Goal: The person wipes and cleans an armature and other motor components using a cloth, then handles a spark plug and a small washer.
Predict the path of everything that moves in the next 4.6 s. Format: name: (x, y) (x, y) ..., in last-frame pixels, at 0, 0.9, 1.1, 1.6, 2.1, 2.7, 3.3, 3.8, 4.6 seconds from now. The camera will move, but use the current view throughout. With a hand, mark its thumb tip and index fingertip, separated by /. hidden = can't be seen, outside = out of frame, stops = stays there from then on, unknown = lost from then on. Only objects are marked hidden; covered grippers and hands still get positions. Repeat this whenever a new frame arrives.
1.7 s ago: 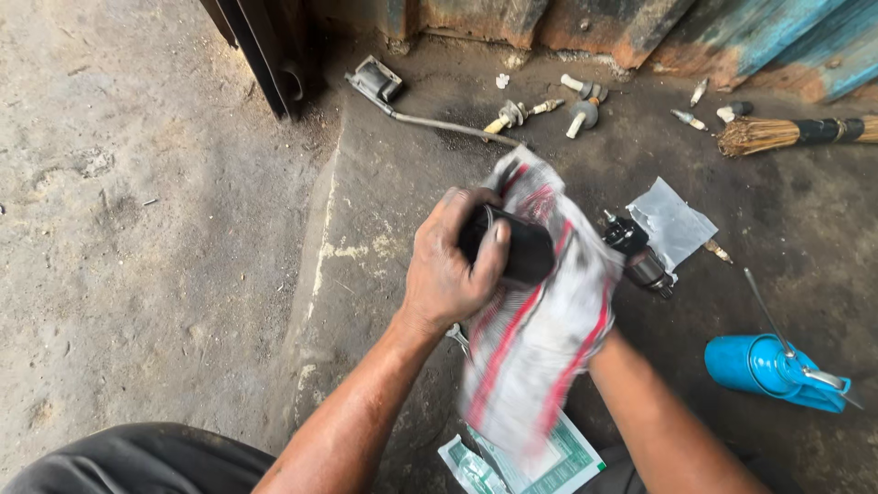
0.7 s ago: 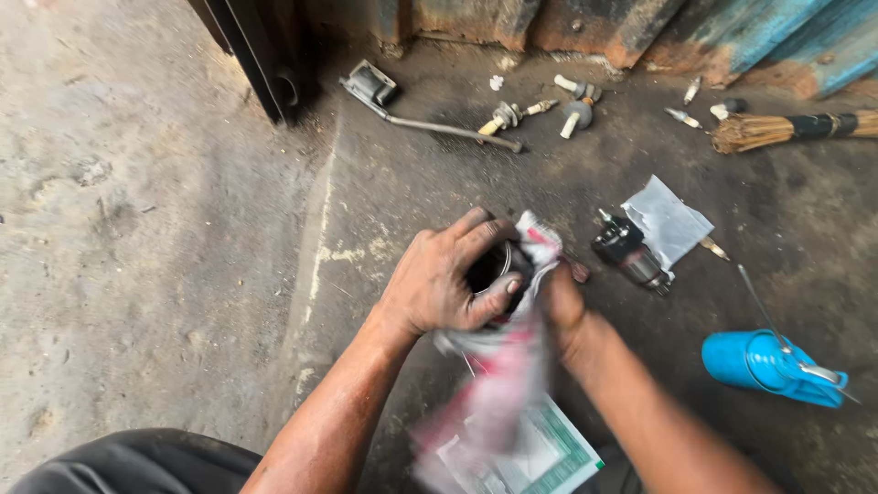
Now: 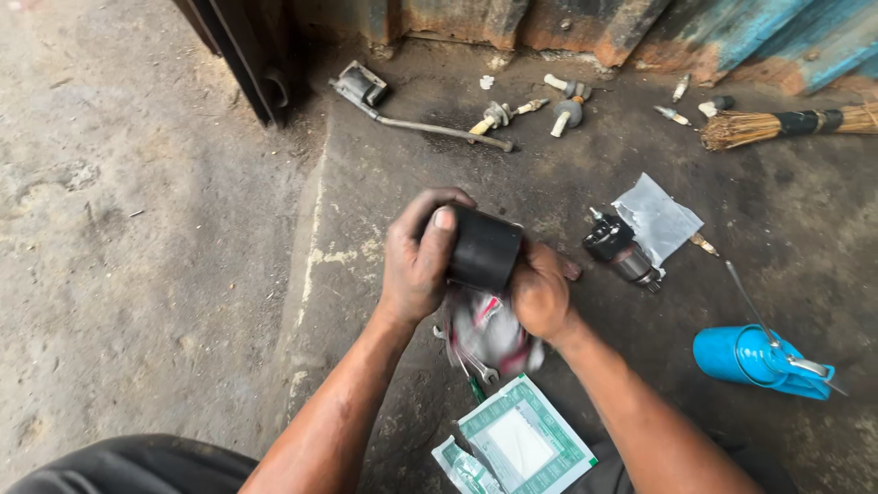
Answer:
black cylindrical motor housing: (480, 248) (677, 198) (778, 189) (793, 187) (588, 223) (565, 231) (553, 234) (540, 260) (532, 253)
armature with splined shaft and black end cap: (619, 248) (619, 248) (643, 255) (582, 192) (464, 257) (472, 260) (504, 296) (496, 288) (493, 278)
left hand: (451, 210)/(467, 203) (560, 281)/(572, 221) (613, 268)/(647, 252) (596, 229)/(587, 190) (440, 248)/(469, 238) (435, 229)/(485, 256) (519, 324)/(515, 297) (515, 322)/(501, 278) (515, 308)/(499, 282)
right hand: (509, 257)/(491, 250) (739, 156)/(674, 159) (865, 163)/(742, 159) outside/(749, 141) (646, 187)/(586, 192) (607, 218)/(567, 179) (586, 227)/(556, 183) (557, 268)/(533, 217) (543, 254)/(529, 200)

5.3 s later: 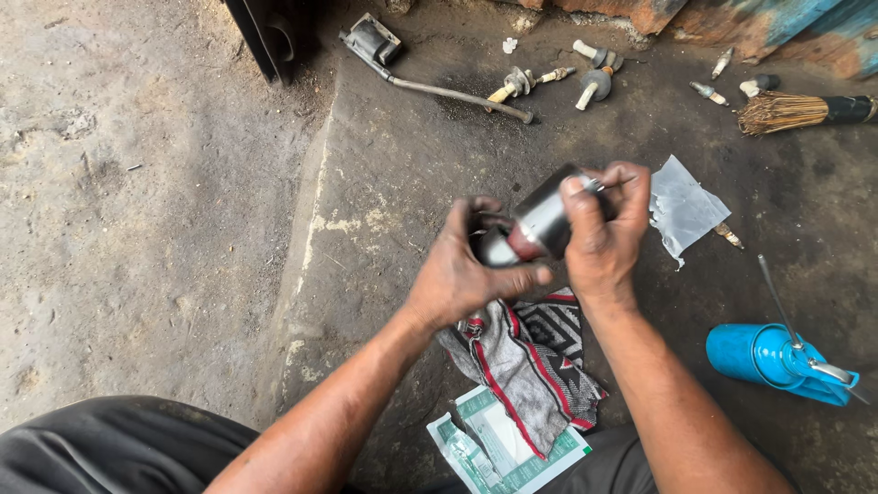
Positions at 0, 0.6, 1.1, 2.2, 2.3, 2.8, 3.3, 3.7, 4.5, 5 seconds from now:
grey cloth with red stripes: (524, 368) (524, 368) (524, 368) (524, 368) (524, 368) (524, 368) (505, 294) (488, 218) (446, 242) (507, 261)
black cylindrical motor housing: (560, 214) (561, 214) (560, 217) (557, 221) (557, 221) (508, 214) (439, 185) (453, 199) (458, 185) (485, 226)
armature with splined shaft and black end cap: (513, 243) (515, 247) (516, 254) (516, 256) (517, 257) (500, 265) (446, 234) (446, 206) (446, 142) (486, 169)
left hand: (547, 280)/(495, 205) (528, 247)/(515, 207) (528, 242)/(525, 212) (526, 240)/(525, 205) (524, 240)/(523, 206) (487, 227)/(484, 169) (390, 169)/(409, 136) (460, 198)/(462, 169) (444, 200)/(451, 159) (444, 200)/(473, 167)
right hand: (576, 190)/(602, 181) (579, 191)/(625, 168) (591, 189)/(623, 175) (566, 199)/(615, 174) (568, 197)/(613, 172) (566, 209)/(558, 187) (546, 271)/(541, 280) (486, 231)/(478, 174) (447, 309)/(453, 246) (539, 212)/(527, 179)

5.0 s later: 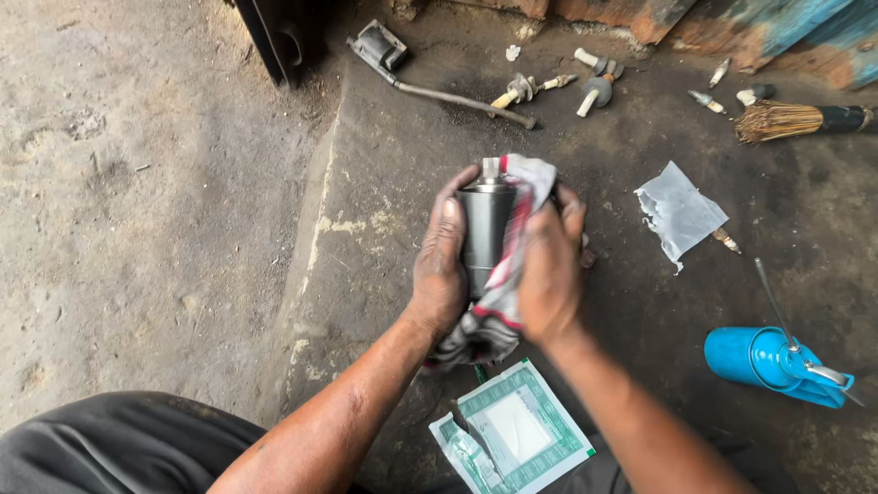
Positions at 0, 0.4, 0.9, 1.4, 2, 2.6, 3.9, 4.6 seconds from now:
grey cloth with red stripes: (510, 261) (487, 236) (520, 238) (556, 297) (511, 248) (523, 233) (510, 287) (491, 230)
black cylindrical motor housing: (488, 226) (454, 181) (492, 217) (662, 184) (554, 209) (542, 201) (511, 225) hidden
armature with splined shaft and black end cap: (490, 172) (471, 144) (499, 172) (601, 234) (566, 200) (539, 175) (506, 169) (472, 161)
left hand: (449, 201)/(477, 170) (432, 186)/(457, 152) (464, 201)/(479, 160) (494, 313)/(526, 288) (506, 231)/(514, 203) (518, 231)/(496, 197) (479, 226)/(496, 188) (444, 205)/(493, 182)
right hand: (541, 213)/(530, 182) (516, 231)/(529, 185) (497, 249)/(486, 220) (744, 198)/(629, 142) (585, 212)/(558, 176) (582, 200)/(525, 192) (558, 195)/(511, 199) (482, 310)/(494, 220)

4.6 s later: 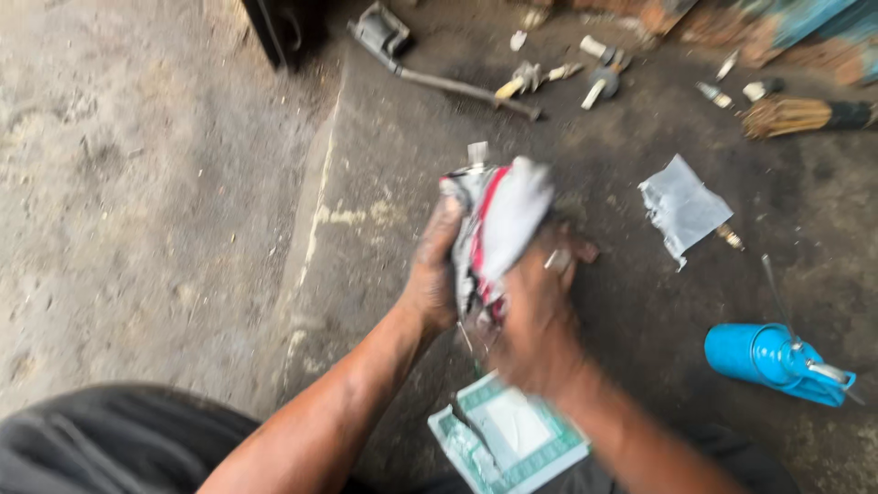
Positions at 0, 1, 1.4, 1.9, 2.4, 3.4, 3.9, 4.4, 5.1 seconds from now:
grey cloth with red stripes: (497, 226) (466, 218) (516, 213) (547, 230) (523, 233) (504, 278) (567, 213) (500, 248) (519, 232)
black cylindrical motor housing: hidden hidden (483, 205) (482, 201) (465, 185) (523, 213) (520, 214) (470, 175) (456, 183)
armature with splined shaft and black end cap: (477, 155) (440, 130) (474, 152) (469, 147) (454, 127) (505, 165) (510, 155) (453, 133) (430, 126)
left hand: (449, 199)/(497, 177) (407, 175)/(479, 168) (437, 189)/(481, 183) (443, 183)/(464, 151) (416, 171)/(486, 159) (494, 220)/(503, 195) (486, 207)/(516, 191) (419, 177)/(495, 176) (401, 183)/(472, 168)
right hand: (487, 308)/(499, 216) (480, 288)/(476, 259) (519, 233)/(499, 214) (604, 221)/(558, 189) (502, 355)/(502, 237) (587, 239)/(544, 203) (566, 257)/(553, 216) (493, 298)/(488, 267) (498, 290)/(489, 249)

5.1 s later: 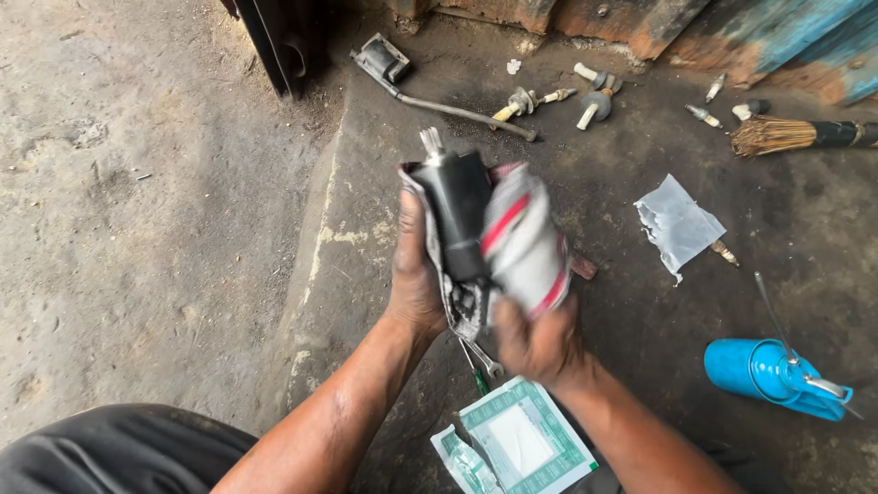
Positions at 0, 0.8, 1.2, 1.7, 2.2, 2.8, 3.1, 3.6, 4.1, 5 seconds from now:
grey cloth with red stripes: (519, 247) (522, 263) (549, 261) (526, 265) (499, 270) (500, 238) (522, 230) (467, 281) (524, 270) (452, 262)
black cylindrical motor housing: (457, 199) (489, 205) (491, 230) (470, 218) (452, 203) (450, 210) (494, 212) (502, 239) (483, 234) (487, 231)
armature with splined shaft and black end cap: (432, 145) (492, 175) (484, 170) (466, 161) (446, 153) (457, 157) (490, 171) (495, 182) (472, 180) (462, 180)
left hand: (405, 200)/(473, 185) (452, 210)/(483, 180) (433, 207)/(498, 190) (415, 201)/(486, 199) (401, 196)/(478, 196) (414, 194)/(456, 173) (478, 222)/(475, 180) (459, 206)/(495, 188) (427, 207)/(492, 209) (430, 215)/(483, 194)
right hand: (499, 303)/(489, 263) (467, 376)/(497, 231) (496, 370)/(511, 238) (466, 382)/(481, 269) (453, 424)/(480, 283) (462, 361)/(475, 245) (489, 328)/(513, 222) (518, 275)/(492, 231) (547, 268)/(513, 205) (470, 287)/(508, 222)

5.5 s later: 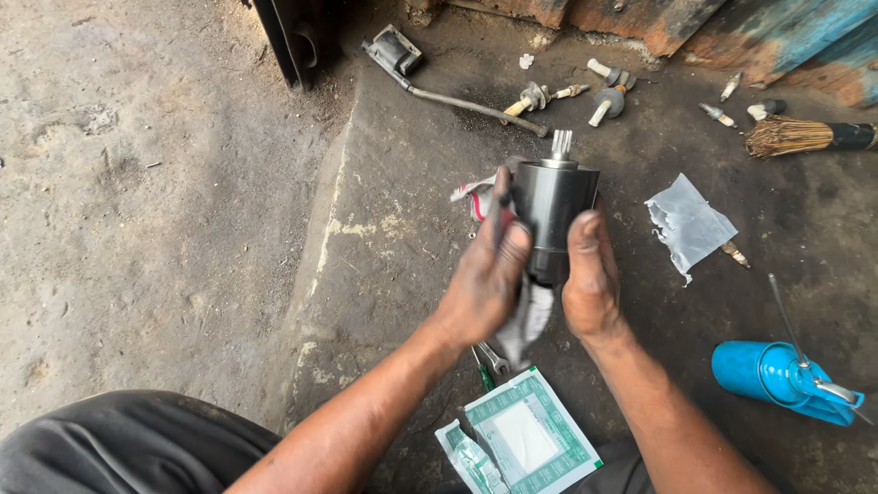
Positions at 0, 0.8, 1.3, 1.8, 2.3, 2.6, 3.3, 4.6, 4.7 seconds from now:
grey cloth with red stripes: (519, 309) (552, 324) (463, 173) (510, 317) (495, 275) (492, 300) (488, 294) (501, 290) (478, 289)
black cylindrical motor housing: (554, 206) (579, 213) (568, 226) (557, 239) (525, 239) (529, 243) (516, 244) (539, 223) (524, 229)
armature with splined shaft and black end cap: (561, 148) (592, 153) (571, 165) (550, 177) (509, 186) (515, 192) (507, 189) (545, 169) (533, 169)
left hand: (522, 232)/(507, 183) (574, 274)/(519, 200) (582, 304)/(565, 188) (509, 231)/(540, 208) (484, 200)/(484, 163) (464, 199)/(494, 177) (452, 203)/(510, 203) (494, 206)/(486, 187) (444, 175)/(476, 180)
right hand: (594, 220)/(553, 190) (629, 218)/(567, 199) (553, 280)/(518, 220) (605, 239)/(540, 217) (540, 243)/(514, 212) (555, 249)/(523, 222) (553, 243)/(512, 221) (556, 239)/(544, 197) (569, 237)/(520, 209)

